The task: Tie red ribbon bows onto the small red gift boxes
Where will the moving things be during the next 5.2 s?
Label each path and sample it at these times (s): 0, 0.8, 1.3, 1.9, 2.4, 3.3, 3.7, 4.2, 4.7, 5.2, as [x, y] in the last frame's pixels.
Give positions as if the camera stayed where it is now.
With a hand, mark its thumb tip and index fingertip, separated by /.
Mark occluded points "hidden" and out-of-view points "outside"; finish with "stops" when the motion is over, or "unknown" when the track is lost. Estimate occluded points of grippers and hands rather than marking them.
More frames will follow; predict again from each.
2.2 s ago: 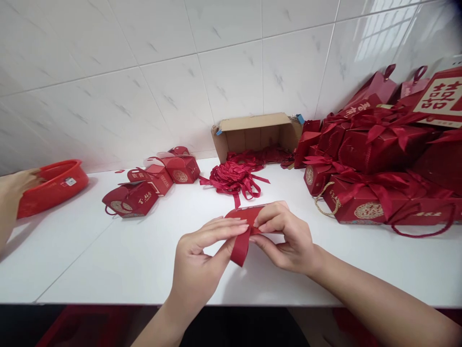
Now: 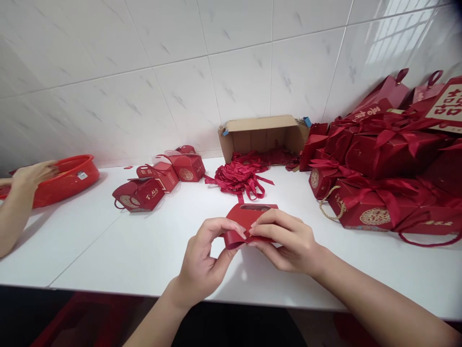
flat red gift pouch with ribbon loop: [250, 217] [249, 218] [245, 220] [266, 214] [263, 207] hidden [351, 92] [319, 123] stops
red satin ribbon strip: hidden hidden hidden hidden hidden hidden hidden hidden [268, 160] [245, 197]
left hand: [237, 245]/[237, 229] [251, 235]/[263, 233] [236, 231]/[230, 195] [249, 230]/[249, 210] [228, 212]/[244, 201] [229, 204]/[244, 210] [232, 207]/[245, 211] [237, 213]/[245, 214] [241, 212]/[241, 212] [251, 229]/[253, 221]
right hand: [255, 242]/[249, 237] [258, 236]/[252, 231] [265, 227]/[256, 227] [277, 188]/[280, 184] [279, 231]/[274, 207] unknown

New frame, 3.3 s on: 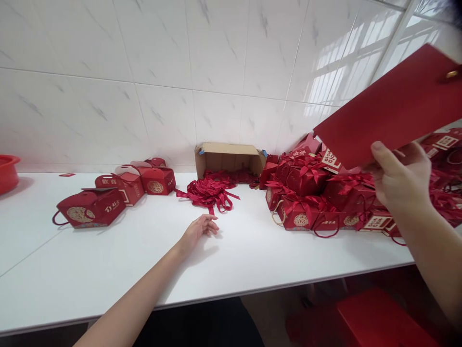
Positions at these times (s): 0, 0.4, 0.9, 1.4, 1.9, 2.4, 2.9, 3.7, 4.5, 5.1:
flat red gift pouch with ribbon loop: [386, 108] [289, 142] [272, 159] stops
red satin ribbon strip: hidden hidden hidden [238, 180] [223, 204] [195, 245] [216, 254] [224, 251] [226, 253] [222, 258]
small red gift box with rope handle: [92, 207] [92, 207] [92, 207] [92, 207] [92, 207] [92, 207] [127, 223] [201, 254] [204, 256] [208, 257]
left hand: [206, 214]/[217, 219] [209, 216]/[219, 221] [213, 221]/[218, 223] [215, 222]/[214, 222] [226, 229]/[227, 224] [81, 284]/[97, 313] unknown
right hand: [372, 146]/[385, 141] [317, 117]/[328, 114] [232, 191]/[230, 183] [240, 175]/[237, 181] [218, 184]/[212, 189] [253, 203]/[249, 201] [242, 202]/[243, 204] [230, 227]/[236, 245] [229, 230]/[245, 241] [227, 234]/[244, 240]

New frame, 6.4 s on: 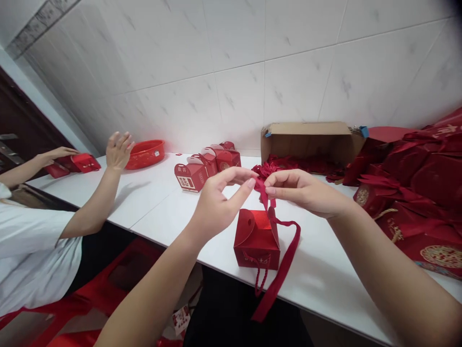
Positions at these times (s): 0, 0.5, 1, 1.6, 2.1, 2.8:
red satin ribbon strip: [283, 223] [276, 210] [271, 236] [270, 236] [262, 222] [263, 229]
left hand: [254, 187]/[256, 182] [235, 223]/[236, 213] [232, 222]/[235, 211] [234, 213]/[234, 215] [202, 233]/[200, 238] [243, 220]/[234, 226]
right hand: [269, 190]/[268, 196] [278, 180]/[281, 195] [244, 215]/[253, 228] [242, 216]/[244, 223] [285, 208]/[288, 212] [273, 264]/[281, 250]

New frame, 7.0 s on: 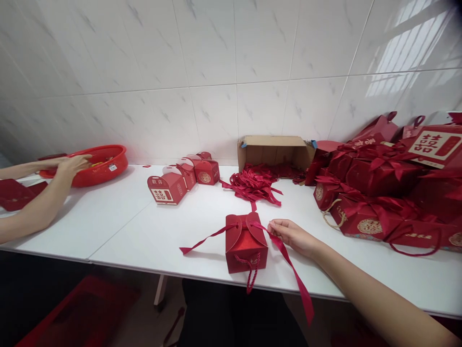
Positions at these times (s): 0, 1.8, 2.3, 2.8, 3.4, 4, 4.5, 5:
red satin ribbon strip: [254, 226] [253, 226] [254, 227] [255, 226] [254, 219] [248, 218] [245, 215] [245, 219]
right hand: [270, 224]/[270, 235] [270, 225]/[270, 235] [270, 225]/[270, 235] [272, 220]/[272, 229] [283, 242]/[271, 248] [274, 233]/[263, 236] [276, 217]/[276, 217] [269, 219]/[269, 221]

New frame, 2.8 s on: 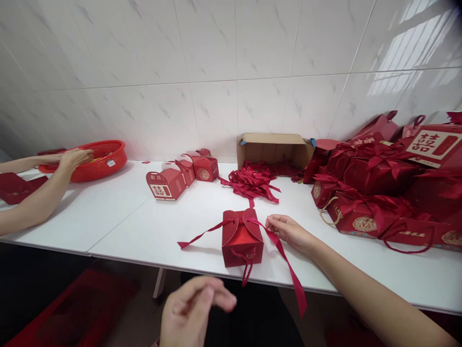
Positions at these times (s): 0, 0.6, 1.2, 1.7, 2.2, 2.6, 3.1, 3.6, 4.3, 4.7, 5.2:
red satin ribbon strip: [251, 222] [250, 214] [244, 214] [241, 210] [242, 214] [241, 220] [243, 227] [243, 226] [247, 235] [246, 221] [242, 202]
small red gift box with rope handle: [242, 239] [239, 234] [242, 231] [243, 232] [243, 233] [242, 240] [244, 248] [244, 252] [247, 269] [246, 263] [246, 263]
left hand: [210, 279]/[213, 276] [213, 243]/[217, 237] [200, 215]/[207, 206] [193, 210]/[197, 199] [194, 212]/[200, 203] [215, 224]/[221, 212] [198, 224]/[209, 220] [187, 198]/[190, 192] [222, 151]/[225, 156] [248, 166]/[242, 178] [229, 180]/[232, 171]
right hand: [269, 216]/[268, 225] [278, 237]/[267, 243] [270, 228]/[259, 232] [273, 213]/[272, 213] [265, 215]/[265, 217] [263, 230]/[257, 222] [281, 218]/[283, 220] [297, 193]/[292, 195] [268, 148]/[256, 155] [249, 169]/[243, 173] [252, 196]/[233, 193]

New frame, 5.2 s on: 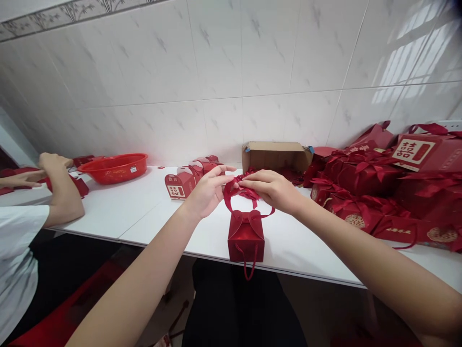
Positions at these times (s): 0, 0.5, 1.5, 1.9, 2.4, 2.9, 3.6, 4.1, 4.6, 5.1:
red satin ribbon strip: [244, 193] [247, 205] [251, 223] [250, 223] [251, 221] [259, 210] [250, 216] [244, 213] [249, 212] [249, 214]
left hand: [235, 176]/[237, 170] [202, 204]/[202, 195] [242, 223]/[234, 225] [242, 222]/[230, 232] [240, 222]/[230, 229] [254, 213]/[250, 203] [239, 212]/[232, 210] [240, 208]/[231, 222] [252, 202]/[252, 198] [246, 217]/[245, 217]
right hand: [251, 189]/[237, 186] [300, 199]/[296, 204] [257, 221]/[272, 230] [258, 221]/[275, 232] [268, 216]/[278, 228] [276, 207]/[275, 212] [257, 212]/[256, 218] [249, 212]/[249, 216] [248, 212]/[247, 222] [251, 212]/[250, 208]

